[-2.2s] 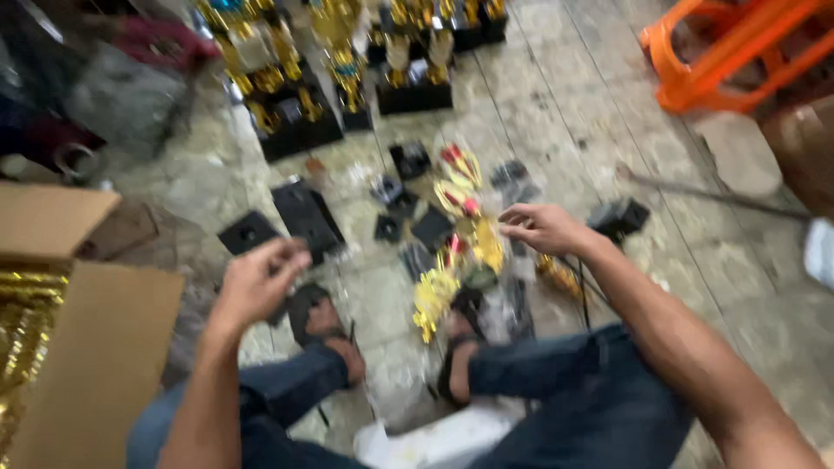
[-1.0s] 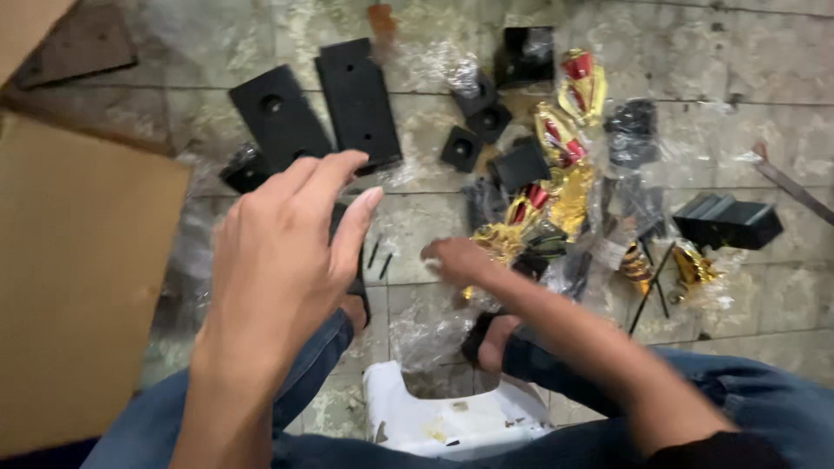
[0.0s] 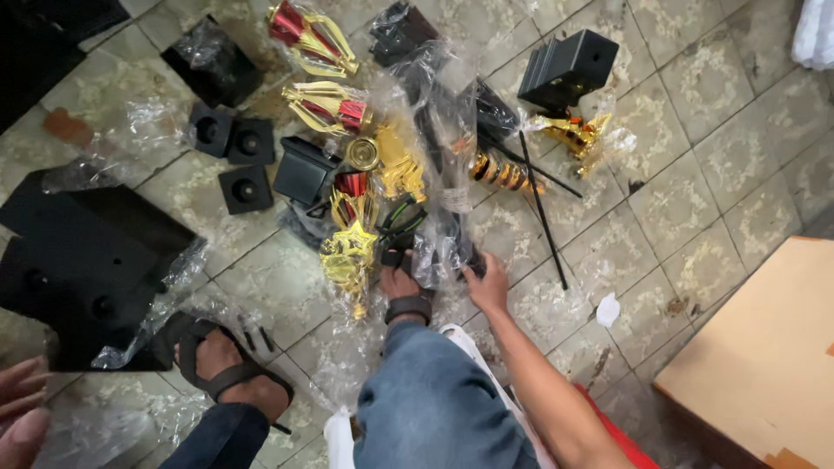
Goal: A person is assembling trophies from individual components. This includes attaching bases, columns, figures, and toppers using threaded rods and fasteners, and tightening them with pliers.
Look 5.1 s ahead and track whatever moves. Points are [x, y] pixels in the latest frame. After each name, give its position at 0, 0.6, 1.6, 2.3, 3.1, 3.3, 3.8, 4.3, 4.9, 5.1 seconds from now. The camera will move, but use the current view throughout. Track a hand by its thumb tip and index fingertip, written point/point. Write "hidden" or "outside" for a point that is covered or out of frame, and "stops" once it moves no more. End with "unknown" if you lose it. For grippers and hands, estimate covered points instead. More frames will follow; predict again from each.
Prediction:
long black threaded rod: hidden hidden hidden [541, 204] [615, 222] [614, 218] [544, 269] [539, 241] [530, 189] [557, 187]
long black threaded rod: hidden hidden hidden hidden hidden hidden hidden hidden [533, 189] [561, 184]
long black threaded rod: [543, 211] [546, 215] [559, 230] stops
long black threaded rod: hidden hidden hidden [544, 188] [629, 222] [627, 223] [523, 275] stops
right hand: [464, 275]/[480, 263] [522, 148]/[520, 141] [505, 155]/[511, 162] [544, 221]/[552, 215] [705, 292]/[704, 283] [699, 305]/[699, 295] [569, 311]/[576, 305] [565, 264]/[570, 279] [536, 207]/[541, 198] [571, 218]/[567, 217]

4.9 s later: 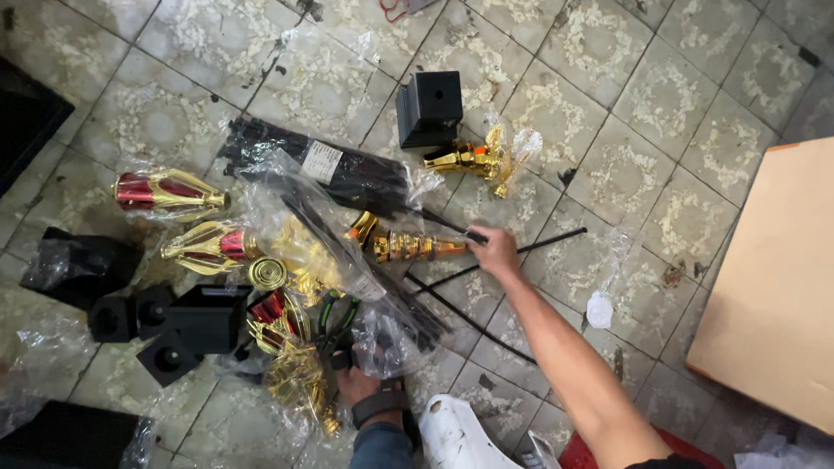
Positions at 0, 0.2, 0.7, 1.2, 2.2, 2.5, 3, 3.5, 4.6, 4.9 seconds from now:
long black threaded rod: [450, 225] [472, 215] [445, 148] outside outside outside outside outside outside outside
long black threaded rod: [453, 224] [475, 211] outside outside outside outside outside outside hidden hidden
left hand: [333, 355]/[352, 351] [332, 355]/[350, 346] outside outside outside outside outside outside outside outside
right hand: [463, 242]/[467, 228] [498, 243]/[498, 239] [671, 257]/[673, 303] outside outside outside outside outside outside outside

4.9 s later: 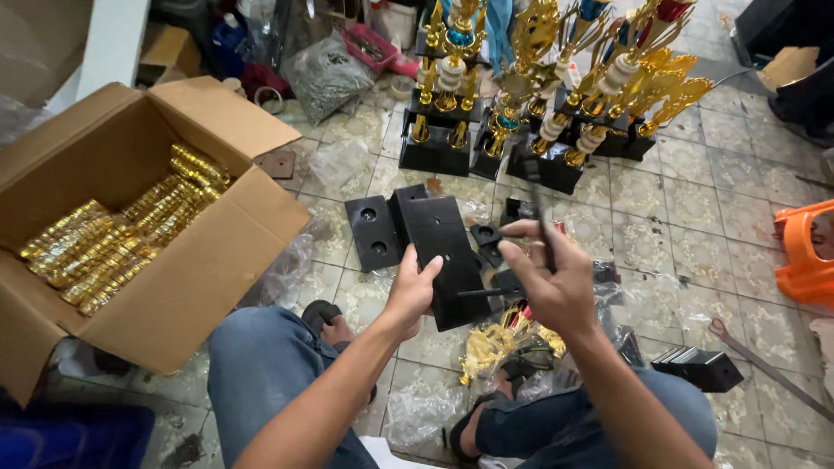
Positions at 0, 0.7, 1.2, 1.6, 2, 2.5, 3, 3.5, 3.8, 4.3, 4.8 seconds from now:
flat black base plate: [446, 261] [435, 248] [453, 236] [464, 241] [444, 270] [471, 286] [470, 293] [467, 298] [486, 295] [480, 281] [477, 277]
long black threaded rod: [493, 292] [467, 274] [429, 291] [401, 305] hidden hidden hidden hidden hidden [420, 262] [418, 240]
long black threaded rod: [538, 208] [460, 193] [498, 249] [455, 193] [565, 231] [636, 242] [531, 262] [508, 259] [486, 243] [456, 222] [449, 207]
left hand: [440, 263]/[436, 251] [434, 249]/[416, 235] [449, 250]/[440, 227] [460, 263]/[448, 242] [447, 269]/[430, 249] [479, 287]/[461, 255] [473, 293]/[464, 268] [473, 300]/[462, 271] [489, 297]/[483, 264] [472, 300]/[472, 271] [470, 302]/[481, 276]
right hand: [505, 258]/[505, 242] [497, 279]/[488, 283] [477, 290]/[490, 285] [455, 292]/[480, 294] [565, 247]/[549, 253] [513, 252]/[510, 248] [507, 262]/[520, 232] [543, 255]/[520, 266] [507, 256]/[519, 233] [498, 281]/[507, 257] [482, 302]/[488, 276]

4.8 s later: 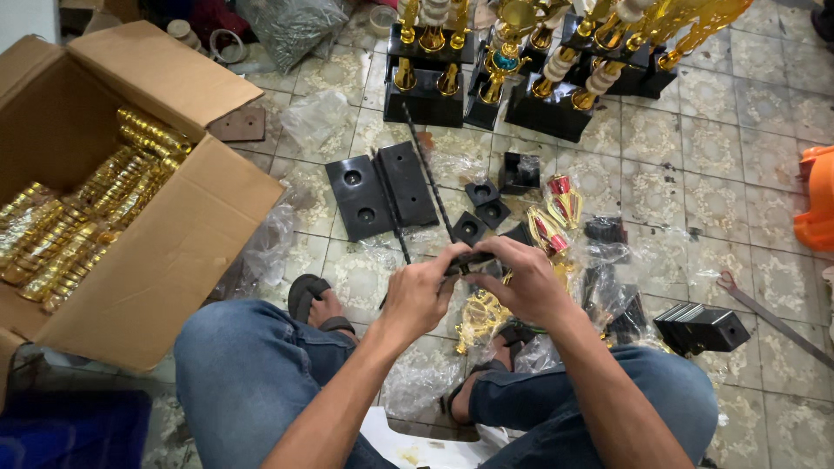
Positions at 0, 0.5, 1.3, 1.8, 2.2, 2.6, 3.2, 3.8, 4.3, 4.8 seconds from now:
flat black base plate: [464, 262] [457, 267] [449, 294] [483, 291] [436, 293] [430, 286] [415, 290] stops
long black threaded rod: [395, 221] [399, 197] [413, 196] [441, 202] [377, 248] [383, 264] [390, 284] [390, 293] [394, 274] [394, 291]
long black threaded rod: [430, 180] [445, 181] [494, 191] [515, 232] [444, 267] [451, 265] [449, 267] [451, 276] [457, 285] [463, 293]
stack of gold cone columns: hidden hidden hidden hidden [611, 367] [611, 367] [611, 367] [611, 367] [611, 367] [610, 347]
short black rod offcuts: [387, 301] [387, 301] [387, 301] [387, 301] [333, 260] [296, 272] stops
left hand: [457, 290]/[468, 260] [471, 292]/[471, 267] [491, 329]/[496, 313] [418, 329]/[420, 312] [360, 274]/[341, 254] [356, 285]/[355, 277] [422, 323]/[425, 292] [424, 346]/[422, 298] [429, 335]/[426, 289] [421, 343]/[416, 295]
right hand: [471, 288]/[477, 259] [466, 288]/[471, 266] [483, 268]/[484, 269] [510, 294]/[515, 297] [457, 301]/[457, 299] [452, 295]/[447, 294] [439, 292]/[437, 296] [451, 314]/[442, 291] [689, 264]/[684, 262] [612, 390]/[612, 355]

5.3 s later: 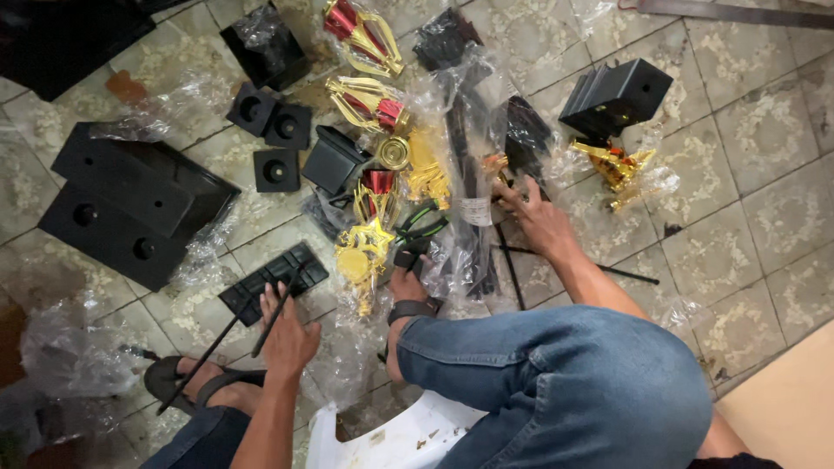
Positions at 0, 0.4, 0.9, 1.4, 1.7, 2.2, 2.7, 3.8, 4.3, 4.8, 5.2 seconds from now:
stack of gold cone columns: [502, 176] [531, 216] [570, 180] [271, 396] [297, 381] [390, 289] [442, 263] [447, 257] [424, 243] [393, 269] [393, 269]
gold cone column: hidden hidden hidden hidden hidden hidden hidden [380, 252] [352, 324] outside outside
left hand: [319, 330]/[281, 289] [318, 340]/[281, 306] outside/[226, 401] outside outside [292, 280]/[310, 260] [331, 231]/[330, 243] [417, 256]/[377, 240] [381, 334]/[339, 304] outside outside
right hand: [524, 225]/[496, 189] [527, 255]/[536, 191] [496, 237]/outside [308, 370]/[288, 352] [359, 323]/[312, 324] [424, 249]/[391, 244] [451, 250]/[487, 274] [470, 240]/[515, 261] [439, 248]/[483, 243] [280, 429]/[250, 368] [260, 393]/[252, 355]

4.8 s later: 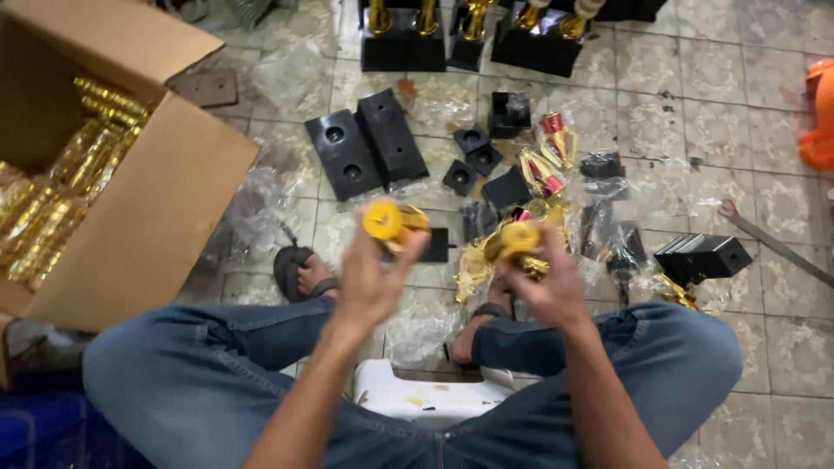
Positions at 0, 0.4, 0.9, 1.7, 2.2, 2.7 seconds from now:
gold cone column: [391, 224] [343, 249] [367, 244] [333, 242] [340, 230] [385, 244]
gold cone column: [513, 242] [472, 253] [461, 259] [433, 245] stops
left hand: [433, 248]/[402, 223] [365, 264]/[334, 242] [385, 255]/[363, 230] [356, 253]/[327, 230] [359, 239]/[329, 220] [397, 255]/[382, 231]
right hand: [498, 281]/[512, 234] [455, 273]/[476, 245] [455, 271]/[463, 246] [429, 266]/[446, 236] [374, 248]/[380, 214] [384, 257]/[382, 264]

